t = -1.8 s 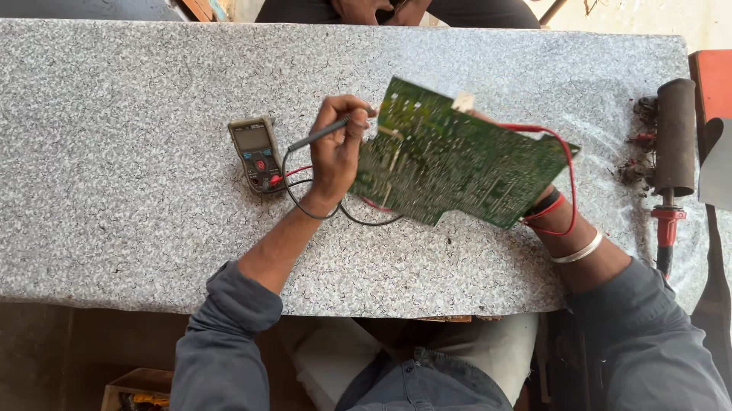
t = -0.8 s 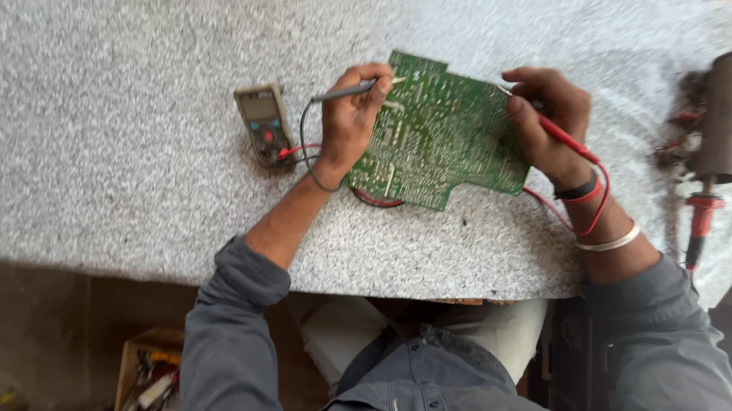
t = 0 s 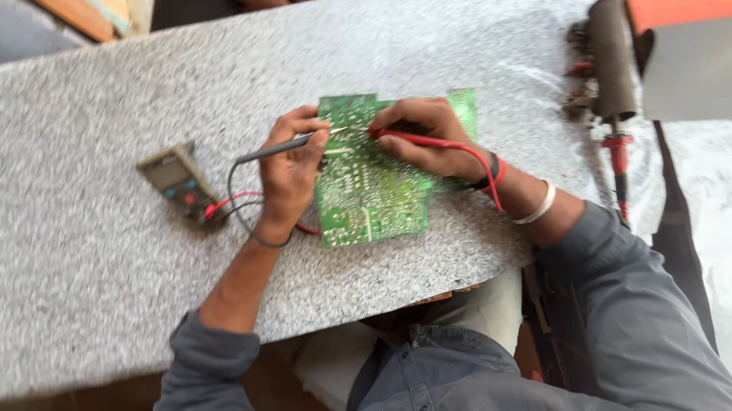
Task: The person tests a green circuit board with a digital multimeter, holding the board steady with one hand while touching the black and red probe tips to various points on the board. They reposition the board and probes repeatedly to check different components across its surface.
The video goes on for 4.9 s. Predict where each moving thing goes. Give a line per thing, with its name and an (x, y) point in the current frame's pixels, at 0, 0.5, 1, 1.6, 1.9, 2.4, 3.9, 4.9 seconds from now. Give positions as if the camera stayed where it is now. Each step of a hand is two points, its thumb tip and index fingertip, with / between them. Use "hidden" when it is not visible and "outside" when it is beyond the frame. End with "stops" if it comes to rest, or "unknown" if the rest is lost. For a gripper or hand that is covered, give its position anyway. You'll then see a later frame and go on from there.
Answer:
black multimeter probe: (284, 146) (304, 168) (299, 160) (304, 168) (316, 166) (315, 164) (273, 142) (273, 150)
red multimeter probe: (408, 138) (405, 166) (389, 169) (402, 167) (407, 168) (404, 163) (424, 123) (416, 126)
left hand: (325, 135)/(325, 127) (334, 167)/(330, 155) (306, 159)/(305, 149) (348, 160)/(349, 155) (360, 164)/(357, 155) (362, 160)/(358, 150) (311, 126)/(308, 117) (315, 132)/(311, 130)
right hand: (383, 140)/(376, 129) (369, 164)/(358, 144) (361, 169)/(362, 158) (375, 168)/(370, 151) (377, 161)/(371, 151) (375, 163)/(374, 150) (398, 120)/(406, 113) (386, 131)/(398, 126)

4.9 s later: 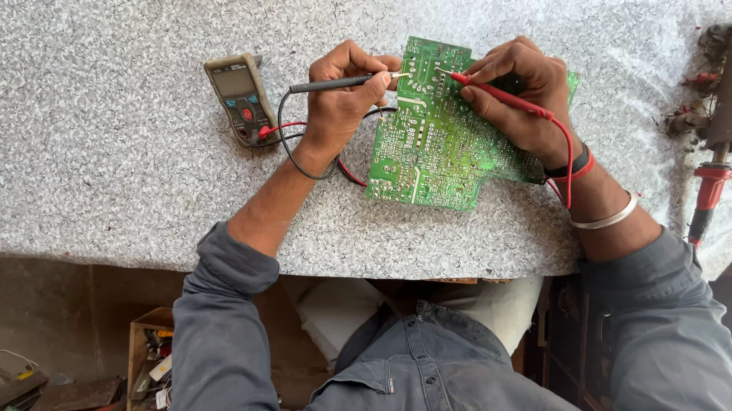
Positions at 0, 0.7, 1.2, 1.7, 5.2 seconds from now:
right hand: (464, 92)/(478, 89) (479, 95)/(481, 92) stops

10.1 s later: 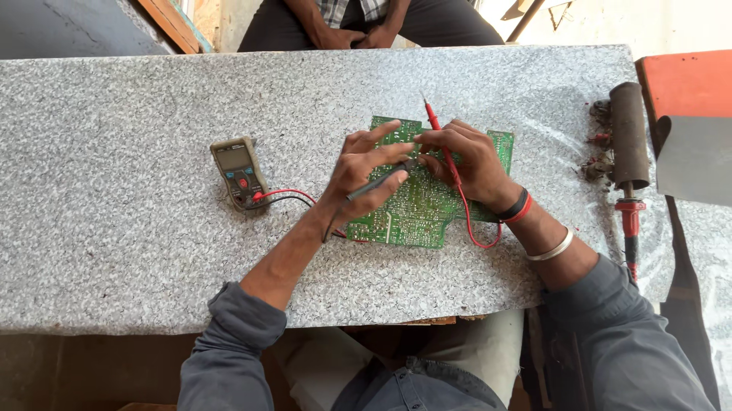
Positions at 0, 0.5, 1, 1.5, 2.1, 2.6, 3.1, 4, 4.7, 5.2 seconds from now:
red multimeter probe: (441, 143) (438, 146) (470, 112) (452, 110) (443, 137) (444, 134) (443, 138) (445, 128) stops
left hand: (401, 179)/(407, 153) (411, 179)/(411, 158) (407, 174)/(413, 153) (406, 169)/(411, 148) (407, 175)/(413, 154) (410, 178)/(416, 156) stops
right hand: (419, 161)/(418, 140) (423, 165)/(417, 144) (512, 116)/(458, 102) (481, 111)/(440, 99) (429, 143)/(417, 127) (430, 152)/(420, 130) (428, 158)/(418, 135) (426, 144)/(426, 112) (422, 144)/(426, 116) (422, 142)/(425, 119)

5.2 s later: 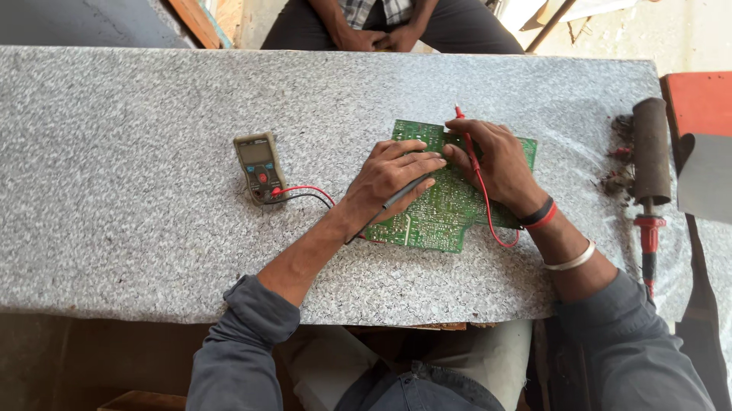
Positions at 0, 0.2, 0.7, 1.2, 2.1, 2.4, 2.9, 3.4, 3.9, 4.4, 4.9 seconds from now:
black multimeter probe: (405, 191) (404, 187) (403, 186) (401, 187) (402, 186) (397, 183) (394, 181) (399, 184) (400, 188) stops
red multimeter probe: (468, 139) (475, 140) (484, 133) (483, 142) (475, 149) (470, 146) (472, 147) (467, 141) (463, 149) (460, 156) (456, 155)
left hand: (432, 184)/(441, 164) (435, 184)/(439, 163) (433, 182)/(437, 163) (430, 179)/(435, 163) (429, 179)/(434, 163) (426, 172)/(431, 155) (424, 169)/(429, 152) (429, 181)/(429, 165) (430, 184)/(434, 168) stops
right hand: (446, 148)/(450, 126) (459, 138)/(455, 125) (535, 128)/(468, 125) (481, 141)/(459, 126) (466, 146)/(453, 128) (455, 148)/(453, 126) (455, 147)/(451, 126) (451, 155)/(442, 136) (443, 169)/(439, 152) (443, 177)/(437, 160) (440, 179)/(436, 160)

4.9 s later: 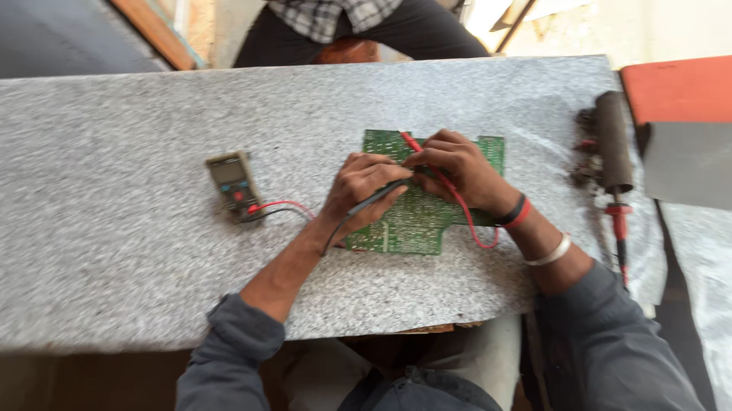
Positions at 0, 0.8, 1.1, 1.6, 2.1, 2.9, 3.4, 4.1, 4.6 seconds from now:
black multimeter probe: (376, 196) (376, 191) (368, 180) (361, 180) (366, 183) (363, 184) (362, 182) (367, 178) (370, 180)
left hand: (404, 190)/(406, 175) (406, 186)/(404, 167) (399, 178)/(387, 174) (394, 175)/(382, 184) (401, 184)/(388, 178) (401, 186)/(386, 179) (401, 185)/(388, 177) (398, 183)/(391, 173) (404, 184)/(394, 172)

